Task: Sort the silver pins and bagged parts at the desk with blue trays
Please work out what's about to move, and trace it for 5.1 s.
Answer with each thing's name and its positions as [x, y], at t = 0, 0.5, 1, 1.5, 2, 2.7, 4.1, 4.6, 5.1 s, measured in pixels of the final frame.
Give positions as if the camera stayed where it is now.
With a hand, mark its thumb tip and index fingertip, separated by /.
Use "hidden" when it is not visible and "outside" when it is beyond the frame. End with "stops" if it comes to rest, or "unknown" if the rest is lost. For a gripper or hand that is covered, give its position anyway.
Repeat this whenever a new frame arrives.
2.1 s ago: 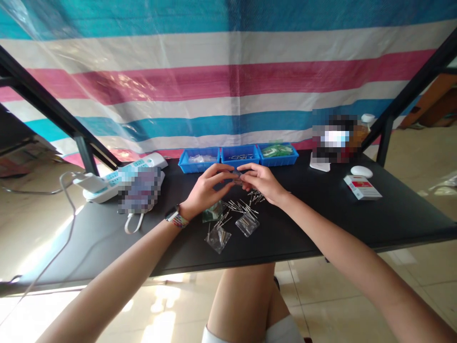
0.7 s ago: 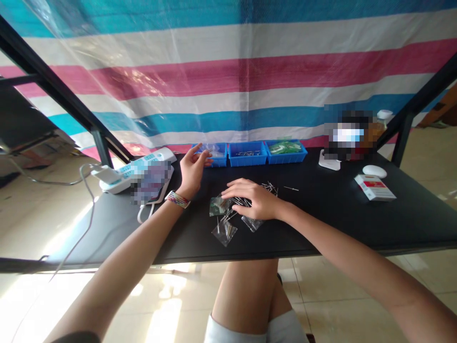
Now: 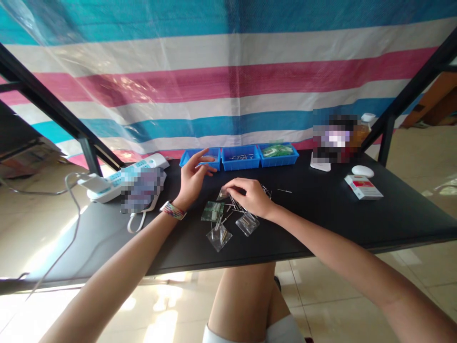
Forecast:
small clear bag of parts: [224, 192] [233, 179] [230, 178] [227, 167] [203, 158] stops
small green bag of parts: [213, 212] [213, 212] [213, 212] [213, 212] [211, 212] [214, 193] [226, 180] [288, 143] [275, 150]
left hand: [209, 165]/[209, 150] [231, 179]/[233, 180] [224, 174]/[231, 167] [223, 170]/[226, 162] [198, 154]/[194, 148] [203, 167]/[207, 159] [232, 179]/[222, 185] [225, 172]/[224, 183] [222, 170]/[222, 181]
right hand: [227, 190]/[223, 192] [236, 174]/[234, 175] [232, 179]/[233, 183] [240, 171]/[232, 178] [218, 231]/[207, 226] [224, 205]/[210, 198] [231, 182]/[232, 177] [283, 146]/[281, 138] [246, 208]/[246, 205]

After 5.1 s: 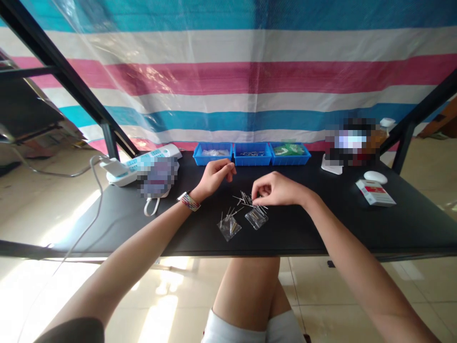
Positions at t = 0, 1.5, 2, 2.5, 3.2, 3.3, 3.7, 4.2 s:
small clear bag of metal parts: [256, 218] [252, 207] [251, 178] [247, 170] [230, 150] [224, 149] [220, 150] [220, 150]
small clear bag of metal parts: [229, 228] [229, 228] [229, 228] [229, 228] [229, 228] [228, 228] [227, 224] [250, 171]
left hand: [236, 164]/[234, 175] [237, 166]/[235, 177] [249, 179]/[252, 171] [247, 175]/[247, 167] [229, 156]/[227, 156] [223, 152]/[221, 153] [212, 149]/[211, 148] [238, 168]/[240, 155]
right hand: [256, 203]/[257, 200] [261, 211]/[253, 212] [252, 176]/[253, 169] [250, 174]/[251, 168] [239, 202]/[238, 195] [233, 227]/[230, 222] [230, 233]/[235, 234] [257, 163]/[258, 171]

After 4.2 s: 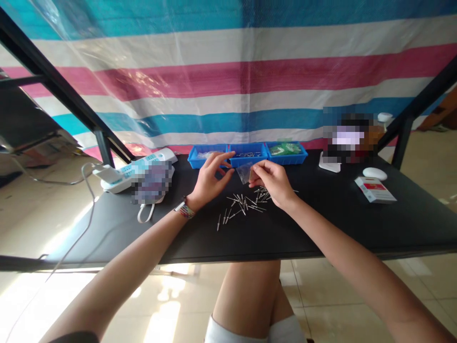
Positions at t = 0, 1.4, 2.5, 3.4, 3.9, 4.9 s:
small clear bag of metal parts: [243, 173] [218, 154] [213, 154] [213, 154] [213, 154] hidden
pile of silver pins: [248, 202] [238, 209] [256, 193] [258, 191] [258, 192] [252, 192]
left hand: [232, 171]/[233, 157] [215, 156]/[217, 153] [215, 165]/[216, 156] [259, 200]/[258, 176] [244, 176]/[248, 170] [250, 176]/[258, 178]
right hand: [250, 165]/[253, 172] [236, 197]/[233, 189] [261, 205]/[242, 202] [257, 200]/[257, 176] [266, 179]/[258, 170] [263, 171]/[264, 169]

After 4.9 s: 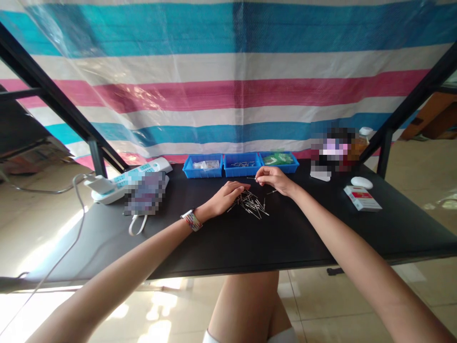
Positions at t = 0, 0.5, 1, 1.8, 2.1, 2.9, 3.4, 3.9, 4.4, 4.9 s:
silver pin: [252, 177] [247, 179] [242, 183] [241, 179] [240, 180] [250, 169] hidden hidden hidden hidden
silver pin: hidden hidden hidden hidden hidden hidden [239, 186] [238, 182] [237, 179] [244, 170]
left hand: [244, 186]/[252, 188] [242, 185]/[242, 180] [238, 183]/[237, 183] [237, 182]/[235, 185] [237, 181]/[235, 187] [233, 194]/[234, 194] [234, 188]/[235, 190] [236, 181]/[232, 188] [233, 178]/[230, 188] [232, 182]/[234, 188]
right hand: [257, 181]/[257, 179] [254, 178]/[253, 175] [245, 181]/[246, 180] [244, 181]/[247, 182] [243, 183]/[248, 181] [253, 172]/[251, 173] [245, 183]/[242, 184] [242, 183]/[243, 187] [241, 182]/[244, 181] [248, 172]/[250, 171]

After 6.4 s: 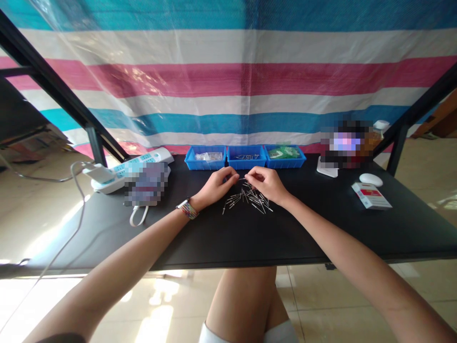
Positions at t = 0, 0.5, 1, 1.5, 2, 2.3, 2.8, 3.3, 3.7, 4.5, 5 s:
silver pin: [243, 178] [243, 174] [247, 157] hidden hidden hidden hidden hidden hidden hidden hidden
silver pin: hidden hidden hidden hidden hidden [245, 188] [247, 180] [246, 175] stops
left hand: [240, 177]/[236, 182] [238, 175]/[235, 180] [236, 173]/[235, 179] [241, 188]/[245, 189] [241, 188]/[244, 191] [241, 189]/[244, 191] [242, 185]/[244, 184] [244, 180]/[244, 177] [241, 177]/[241, 177] [240, 175]/[236, 179] [238, 173]/[236, 183]
right hand: [245, 177]/[249, 182] [246, 176]/[250, 175] [253, 162]/[255, 160] [247, 185]/[244, 186] [250, 187]/[247, 189] [250, 187]/[248, 188] [251, 177]/[251, 176] [247, 176]/[248, 175] [245, 178]/[245, 174] [246, 171]/[250, 175] [247, 175]/[252, 175]

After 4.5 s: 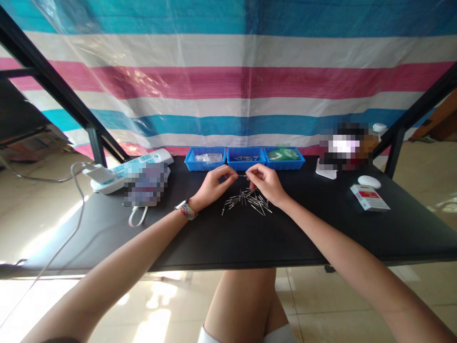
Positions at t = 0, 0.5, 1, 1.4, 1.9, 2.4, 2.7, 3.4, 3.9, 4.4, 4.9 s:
silver pin: [241, 175] [242, 175] [254, 166] hidden hidden hidden hidden hidden hidden hidden hidden
silver pin: hidden hidden hidden [244, 188] [244, 179] [243, 176] [243, 174] [247, 166] hidden hidden hidden
silver pin: hidden hidden hidden hidden hidden [254, 221] [254, 221] [254, 221] [254, 221] [250, 218] [245, 180]
left hand: [239, 176]/[236, 181] [237, 174]/[235, 184] [238, 186]/[243, 188] [237, 187]/[241, 190] [242, 183]/[241, 186] [238, 176]/[236, 185] [239, 177]/[236, 182] [235, 174]/[235, 186] [235, 174]/[234, 187] [235, 175]/[235, 188] [241, 183]/[237, 187]
right hand: [245, 173]/[250, 177] [246, 177]/[251, 176] [260, 169]/[256, 170] [248, 191]/[247, 191] [247, 179]/[251, 177] [245, 178]/[250, 177] [246, 174]/[249, 177] [251, 167]/[255, 166] [256, 200]/[256, 197] [250, 223]/[250, 222] [250, 180]/[253, 178]

